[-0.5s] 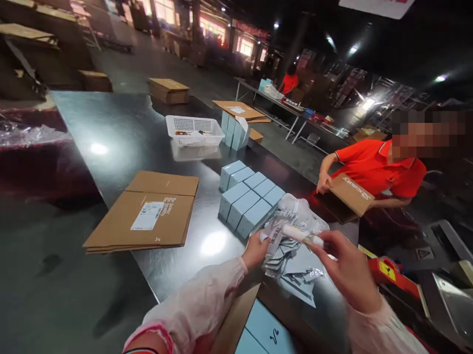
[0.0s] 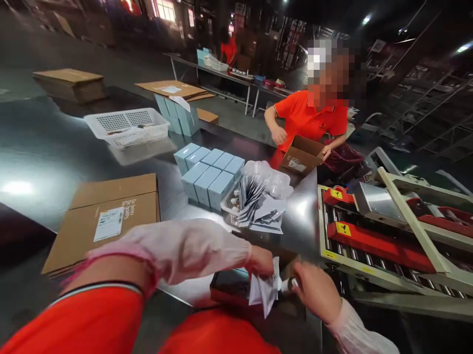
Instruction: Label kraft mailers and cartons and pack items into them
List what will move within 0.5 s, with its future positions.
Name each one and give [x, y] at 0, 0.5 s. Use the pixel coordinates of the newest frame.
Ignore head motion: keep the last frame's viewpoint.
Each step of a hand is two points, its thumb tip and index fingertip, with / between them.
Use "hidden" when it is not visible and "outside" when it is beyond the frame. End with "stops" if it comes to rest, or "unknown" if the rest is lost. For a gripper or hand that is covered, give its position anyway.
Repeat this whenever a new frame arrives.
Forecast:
kraft carton: [248, 288] [248, 300]
pair of light blue boxes: [235, 279] [248, 296]
silver foil sachet: [264, 289] [281, 314]
left hand: [271, 277]/[273, 273] [237, 285]/[213, 285]
right hand: [298, 284]/[293, 279] [290, 287]/[300, 302]

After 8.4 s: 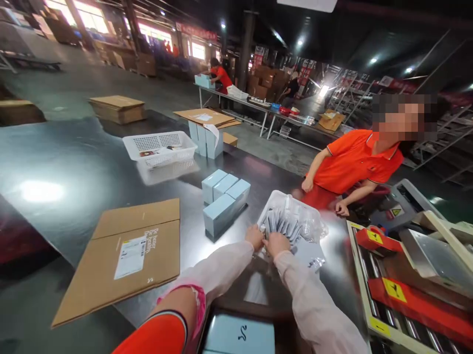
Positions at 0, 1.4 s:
kraft carton: [248, 332] outside
left hand: [264, 242]/[263, 242] outside
right hand: [270, 240]/[270, 243] outside

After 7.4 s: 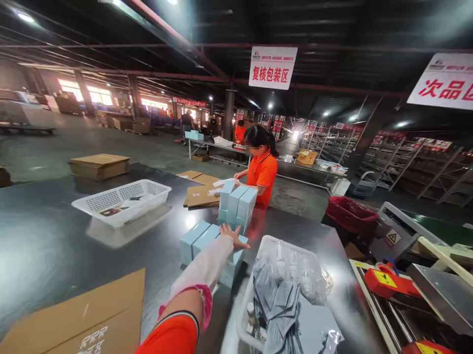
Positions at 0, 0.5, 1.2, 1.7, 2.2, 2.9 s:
pair of light blue boxes: [231, 256] [219, 283] outside outside outside outside
left hand: [250, 248]/[242, 226] [233, 270]/[227, 254] unknown

